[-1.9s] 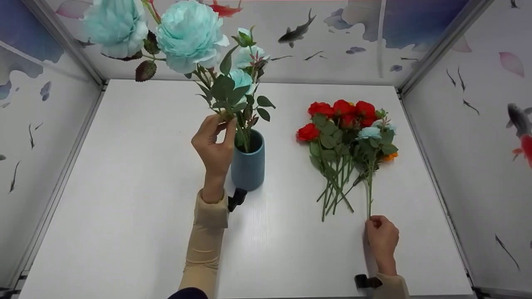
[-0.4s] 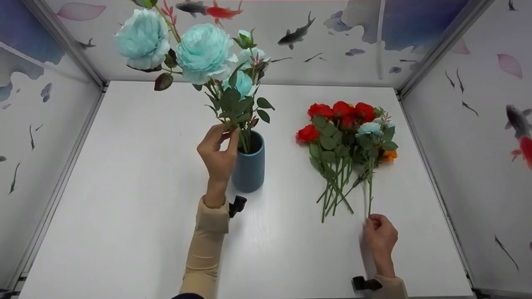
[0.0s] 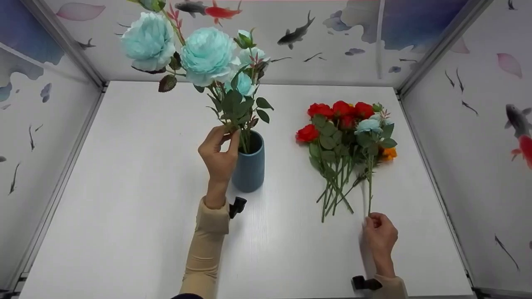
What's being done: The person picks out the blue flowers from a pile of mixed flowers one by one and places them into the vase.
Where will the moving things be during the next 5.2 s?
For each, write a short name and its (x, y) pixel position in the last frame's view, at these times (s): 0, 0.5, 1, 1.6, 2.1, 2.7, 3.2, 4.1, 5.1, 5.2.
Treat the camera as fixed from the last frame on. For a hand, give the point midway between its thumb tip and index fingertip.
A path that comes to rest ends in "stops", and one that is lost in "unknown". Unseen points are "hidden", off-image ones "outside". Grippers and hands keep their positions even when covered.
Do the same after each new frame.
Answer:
light blue flower stem: (210, 76) (216, 84) (225, 93) (236, 101) (241, 106) (241, 108) (239, 113) (228, 122) stops
light blue flower stem: (371, 149) (370, 148) (368, 146) (363, 141) (363, 137) (362, 134) (362, 134) (362, 136) (351, 139) (347, 139)
left hand: (242, 129) (244, 134) (247, 140) (252, 145) (254, 148) stops
right hand: (372, 217) (372, 216) (371, 215) (366, 211) (365, 208) (365, 206) (365, 206) (364, 207) (356, 210) (353, 210)

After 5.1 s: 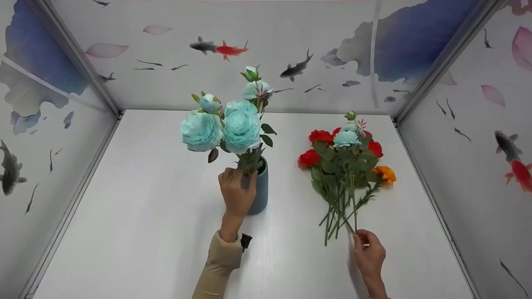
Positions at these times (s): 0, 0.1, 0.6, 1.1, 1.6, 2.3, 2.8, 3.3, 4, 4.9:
light blue flower stem: (238, 145) (238, 146) (236, 146) (228, 151) (228, 153) (238, 159) stops
light blue flower stem: (351, 163) (347, 163) (332, 164) (328, 163) (328, 163) (326, 161) (323, 156) (321, 154) (315, 152) (307, 149)
left hand: (256, 172) (256, 172) (256, 172) (256, 171) (255, 169) (250, 166) (248, 174) (264, 188) (298, 190) (308, 186)
right hand: (359, 233) (356, 234) (345, 235) (341, 234) (342, 235) (340, 234) (335, 230) (333, 228) (326, 226) (320, 225)

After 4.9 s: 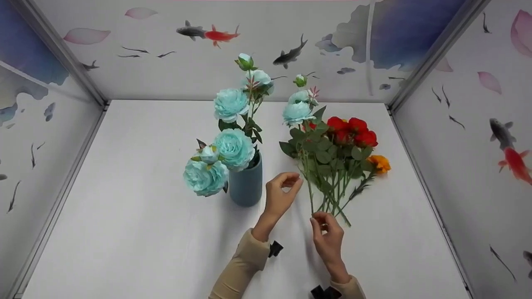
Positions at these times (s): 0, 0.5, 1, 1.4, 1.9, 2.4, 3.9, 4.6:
light blue flower stem: (303, 140) (300, 140) (295, 140) (294, 139) (296, 119) (289, 98) (270, 89) (273, 107)
left hand: (304, 179) (306, 178) (304, 176) (302, 176) (294, 159) (283, 134) (260, 131) (261, 134)
right hand: (316, 217) (313, 218) (310, 219) (307, 220) (315, 218) (317, 218) (274, 173) (267, 167)

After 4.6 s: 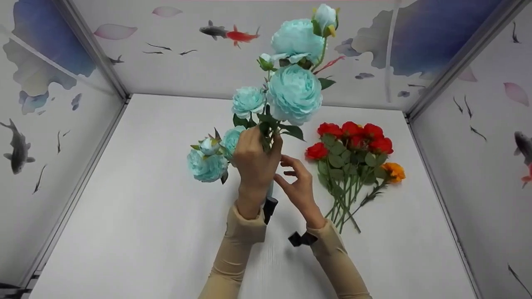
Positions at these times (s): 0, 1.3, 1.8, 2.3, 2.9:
light blue flower stem: (291, 106) (270, 122) (272, 135) (269, 150) (271, 153)
left hand: (276, 132) (269, 135) (270, 142) (273, 159) (275, 165)

